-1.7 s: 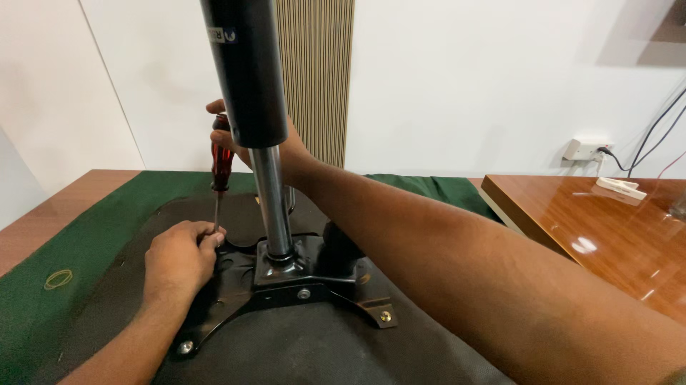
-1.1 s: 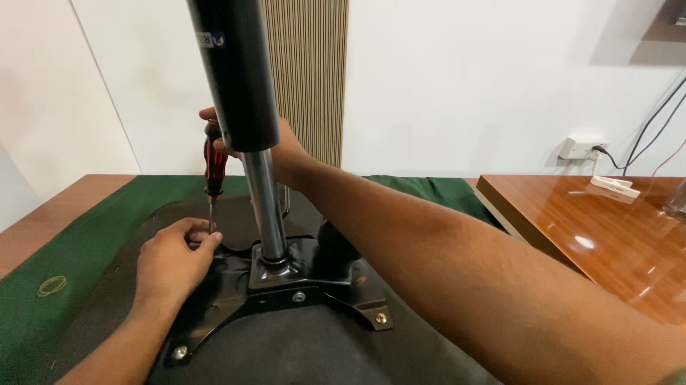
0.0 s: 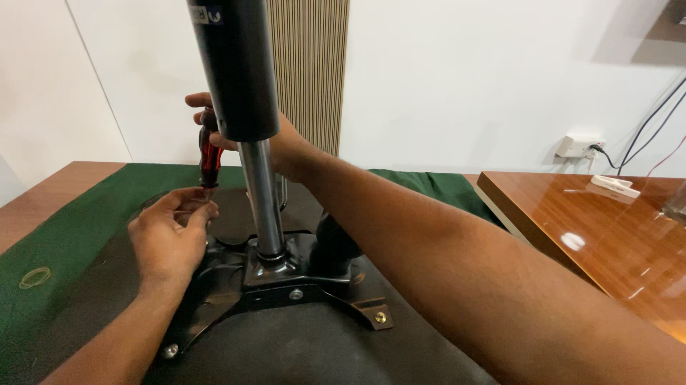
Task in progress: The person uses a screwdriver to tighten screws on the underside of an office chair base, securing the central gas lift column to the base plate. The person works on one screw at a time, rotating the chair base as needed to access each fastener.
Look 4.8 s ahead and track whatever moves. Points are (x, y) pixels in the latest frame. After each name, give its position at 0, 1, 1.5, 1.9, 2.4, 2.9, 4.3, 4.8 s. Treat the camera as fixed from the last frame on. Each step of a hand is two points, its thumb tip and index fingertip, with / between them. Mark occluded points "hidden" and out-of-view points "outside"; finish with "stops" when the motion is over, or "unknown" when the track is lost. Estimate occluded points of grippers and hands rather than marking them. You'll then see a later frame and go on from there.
left hand: (209, 208)/(205, 198) (210, 209)/(208, 195) (214, 213)/(207, 205) (212, 214)/(207, 210) (212, 214)/(207, 211) (211, 214)/(206, 212) (209, 213)/(209, 207) (208, 213)/(208, 206)
right hand: (210, 143)/(193, 102) (198, 141)/(200, 115) (199, 140)/(211, 117) (207, 136)/(203, 105) (217, 138)/(203, 104) (213, 136)/(206, 108) (217, 147)/(198, 101) (211, 146)/(198, 106)

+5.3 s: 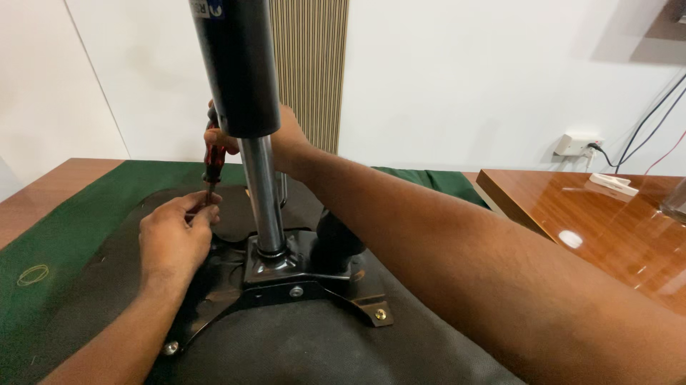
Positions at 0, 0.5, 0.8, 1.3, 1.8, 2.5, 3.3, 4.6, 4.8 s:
right hand: (204, 141)/(215, 123) (215, 137)/(204, 96) (213, 141)/(206, 98) (212, 143)/(207, 100) (211, 140)/(210, 105) (210, 140)/(214, 110) (204, 137)/(223, 134) (215, 132)/(210, 103) (212, 133)/(209, 104)

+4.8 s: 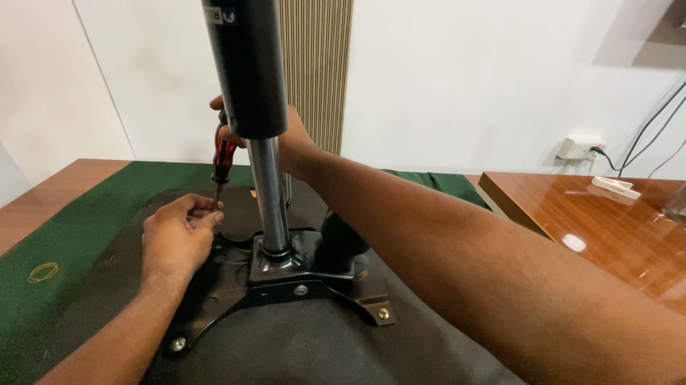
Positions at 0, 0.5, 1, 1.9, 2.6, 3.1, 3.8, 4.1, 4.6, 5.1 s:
red and black screwdriver: (222, 169) (224, 170) (217, 169) (218, 169) (219, 168) (219, 169) (219, 170) (221, 171) (226, 172) (248, 178)
left hand: (217, 217)/(214, 212) (218, 217)/(218, 209) (215, 217)/(213, 209) (217, 222)/(211, 215) (216, 223)/(212, 217) (217, 225)/(218, 213) (219, 226)/(206, 215) (218, 227)/(210, 218) (219, 224)/(216, 212) (229, 244)/(227, 226)
right hand: (218, 136)/(215, 107) (215, 134)/(230, 122) (221, 130)/(213, 100) (214, 125)/(218, 111) (223, 132)/(216, 101) (213, 136)/(224, 115) (211, 139)/(211, 108) (205, 140)/(219, 113) (206, 132)/(226, 127) (250, 111)/(249, 125)

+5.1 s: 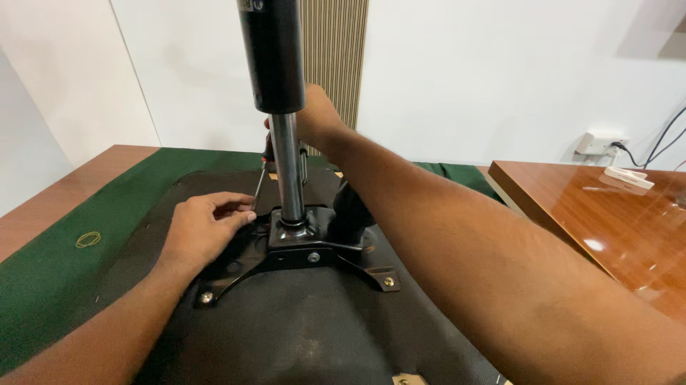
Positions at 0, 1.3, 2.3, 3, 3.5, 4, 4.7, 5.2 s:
red and black screwdriver: (268, 156) (372, 205) (338, 355) (329, 366) (291, 376) (279, 367) (278, 382) (284, 374)
left hand: (250, 215)/(249, 200) (274, 296)/(267, 258) (277, 283)/(259, 268) (278, 284)/(264, 271) (294, 285)/(282, 285) (282, 288)/(292, 275) (290, 292)/(295, 281) (292, 310)/(310, 305)
right hand: (271, 95)/(270, 108) (366, 205)/(381, 192) outside/(357, 340) outside/(351, 359) outside/(312, 363) outside/(281, 358) outside/(275, 360) outside/(287, 369)

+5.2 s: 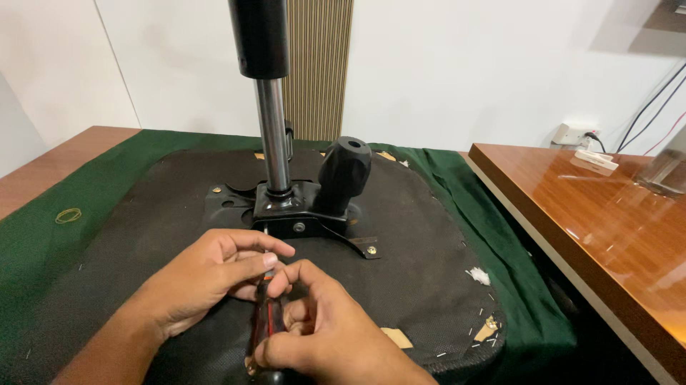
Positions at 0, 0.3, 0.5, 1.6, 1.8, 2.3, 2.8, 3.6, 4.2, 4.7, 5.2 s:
left hand: (275, 255)/(293, 254) (277, 261)/(288, 256) (279, 263)/(283, 265) (282, 276)/(284, 275) (285, 279)/(283, 277) (274, 282)/(294, 279) (281, 277)/(285, 280) (274, 279)/(283, 278) (266, 289)/(295, 275) (283, 277)/(286, 286) (274, 284)/(288, 282)
right hand: (262, 351)/(270, 300) (259, 342)/(276, 308) (232, 359)/(277, 318) (242, 342)/(271, 303) (228, 362)/(274, 309) (265, 333)/(290, 303) (234, 362)/(280, 315) (243, 344)/(281, 321) (260, 336)/(283, 319) (250, 337)/(290, 320) (274, 322)/(284, 313)

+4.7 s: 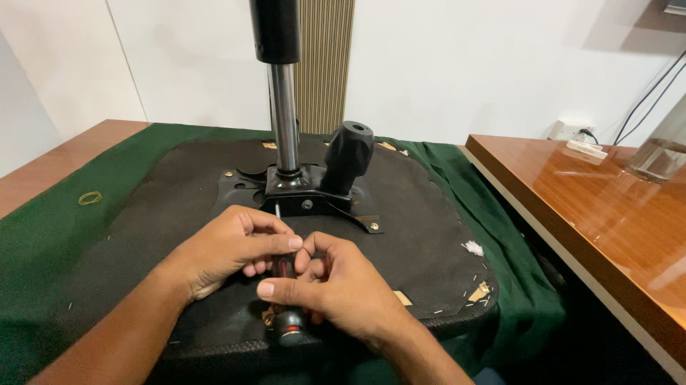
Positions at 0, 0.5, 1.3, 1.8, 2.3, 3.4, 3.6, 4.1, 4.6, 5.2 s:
left hand: (295, 241)/(297, 251) (287, 246)/(299, 246) (289, 244)/(303, 250) (295, 244)/(302, 250) (290, 241)/(309, 240) (290, 242)/(300, 244) (289, 238)/(292, 244) (286, 243)/(299, 241) stops
right hand: (269, 286)/(303, 275) (290, 274)/(298, 268) (292, 278)/(296, 266) (265, 304)/(301, 272) (299, 277)/(303, 261) (284, 296)/(296, 264) (269, 285)/(299, 272) (292, 264)/(300, 268) (279, 285)/(304, 271) (291, 264)/(305, 268)

